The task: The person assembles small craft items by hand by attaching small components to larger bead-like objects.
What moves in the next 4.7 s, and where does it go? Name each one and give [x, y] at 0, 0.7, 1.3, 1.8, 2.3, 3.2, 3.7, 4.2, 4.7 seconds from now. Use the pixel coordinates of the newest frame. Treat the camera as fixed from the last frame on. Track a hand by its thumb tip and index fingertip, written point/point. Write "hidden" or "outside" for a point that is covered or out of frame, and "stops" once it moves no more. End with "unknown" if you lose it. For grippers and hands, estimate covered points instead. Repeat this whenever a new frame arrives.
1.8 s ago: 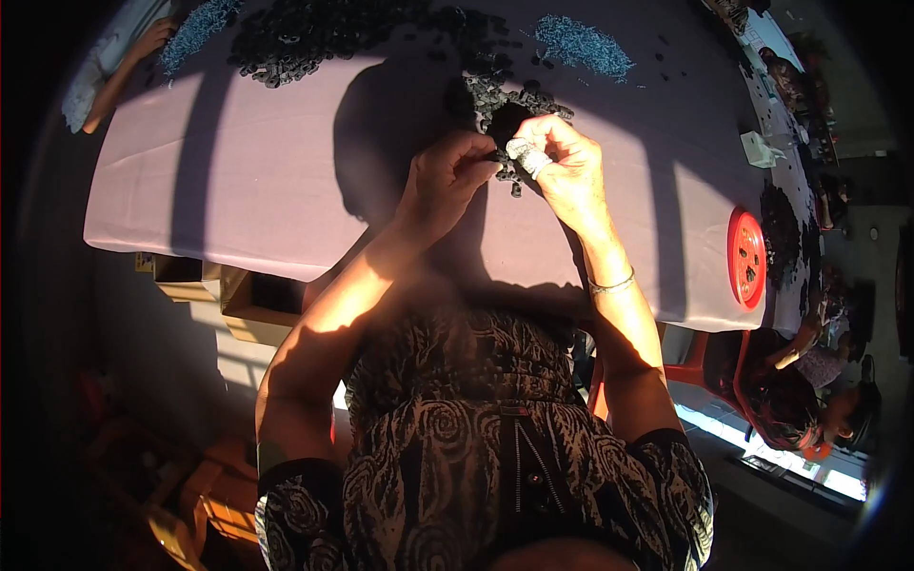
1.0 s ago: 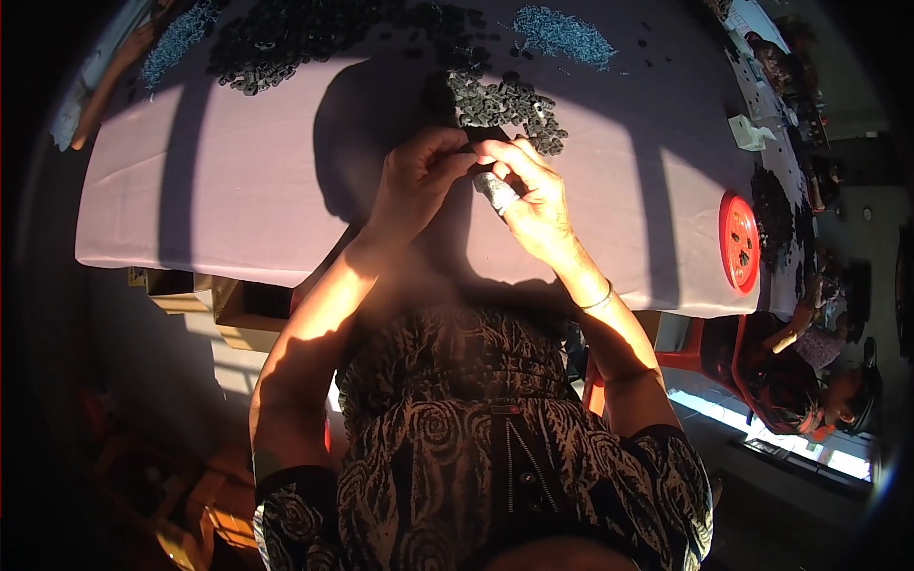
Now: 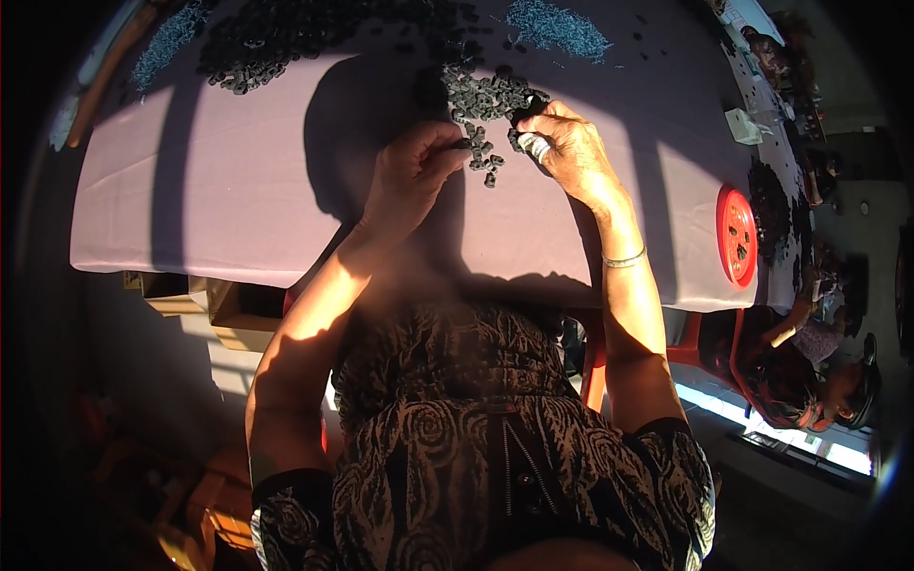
small black plastic clip: [463, 144] [491, 146] [493, 153] [489, 154] [484, 152] [499, 178] [394, 131] [369, 129] [342, 129]
left hand: [463, 154]/[460, 142] [483, 156]/[487, 145] [478, 160]/[492, 151] [476, 160]/[486, 154] [473, 154]/[482, 149] [492, 194]/[498, 175] [402, 139]/[400, 122] [402, 126]/[401, 103] [480, 154]/[479, 138]
right hand: [529, 144]/[520, 127] [533, 139]/[534, 140] [517, 149]/[509, 139] [505, 154]/[505, 148] [507, 154]/[500, 141] [515, 161]/[494, 193] [555, 110]/[552, 112] [539, 115]/[530, 95] [487, 153]/[486, 143]

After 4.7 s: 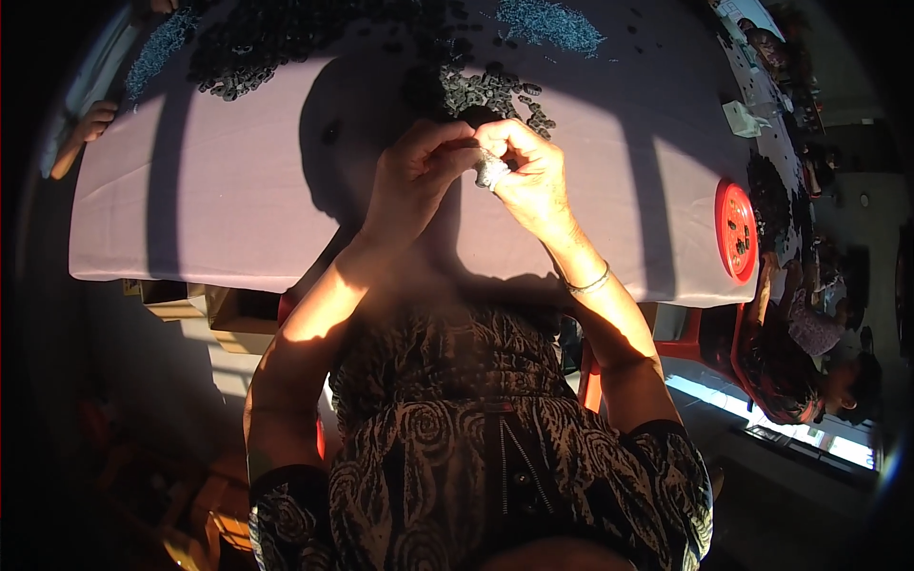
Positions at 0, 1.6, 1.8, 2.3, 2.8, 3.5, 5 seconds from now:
small black plastic clip: [468, 144] [433, 134] [441, 134] [441, 136] [438, 138] [449, 133] [439, 136]
pinch of small bluish metal pins: hidden hidden hidden [546, 28] [528, 22] [544, 62] [475, 104]
left hand: [473, 154]/[472, 138] [438, 142]/[436, 130] [446, 142]/[443, 131] stops
right hand: [481, 153]/[479, 142] [488, 39]/[489, 30] [558, 35]/[585, 23] [511, 33]/[571, 29] [508, 29]/[551, 21] [536, 54]/[532, 51] [521, 128]/[517, 121]

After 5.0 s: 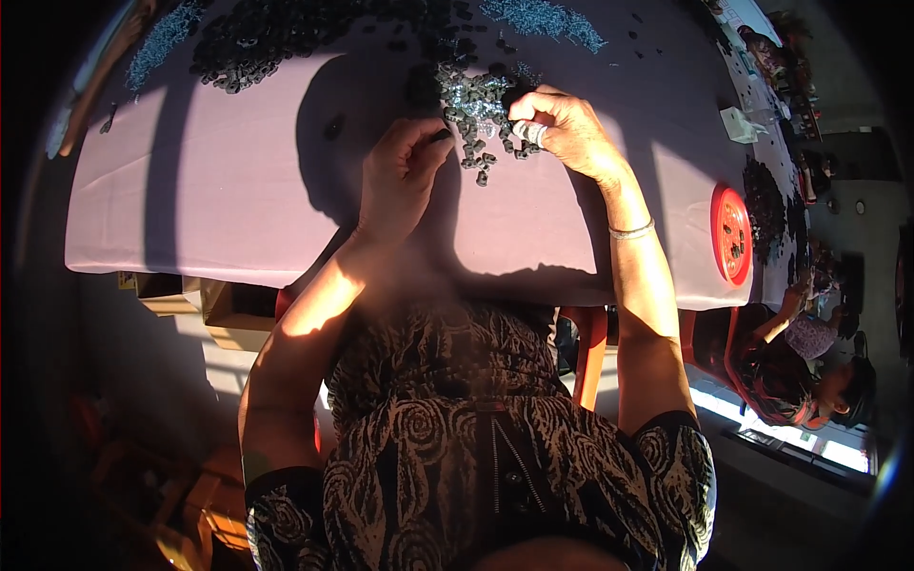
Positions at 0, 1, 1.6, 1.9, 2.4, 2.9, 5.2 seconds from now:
small black plastic clip: [441, 134] [459, 146] [457, 137] [456, 140] [459, 142] [458, 142] [468, 148]
left hand: [447, 143]/[445, 133] [461, 156]/[460, 140] [460, 149]/[459, 134] [459, 150]/[459, 135] [460, 153]/[460, 138] stops
right hand: [522, 129]/[518, 121] [502, 155]/[482, 134] [562, 103]/[558, 88] [539, 124]/[535, 117] [524, 125]/[508, 112] [520, 127]/[515, 122] [483, 147]/[477, 141]

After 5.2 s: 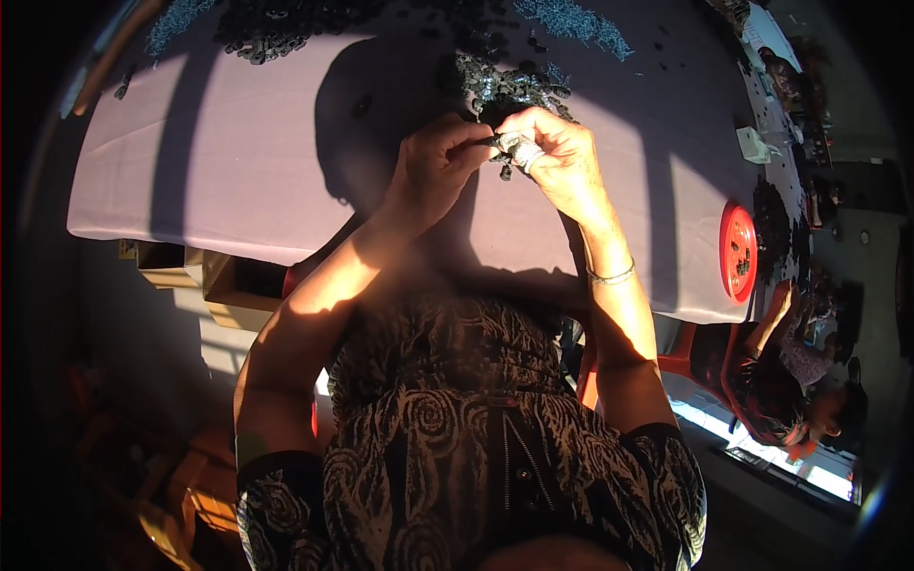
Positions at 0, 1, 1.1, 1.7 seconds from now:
right hand: [507, 141]/[501, 136] [504, 151]/[499, 137] [504, 154]/[500, 138] [521, 160]/[512, 149]

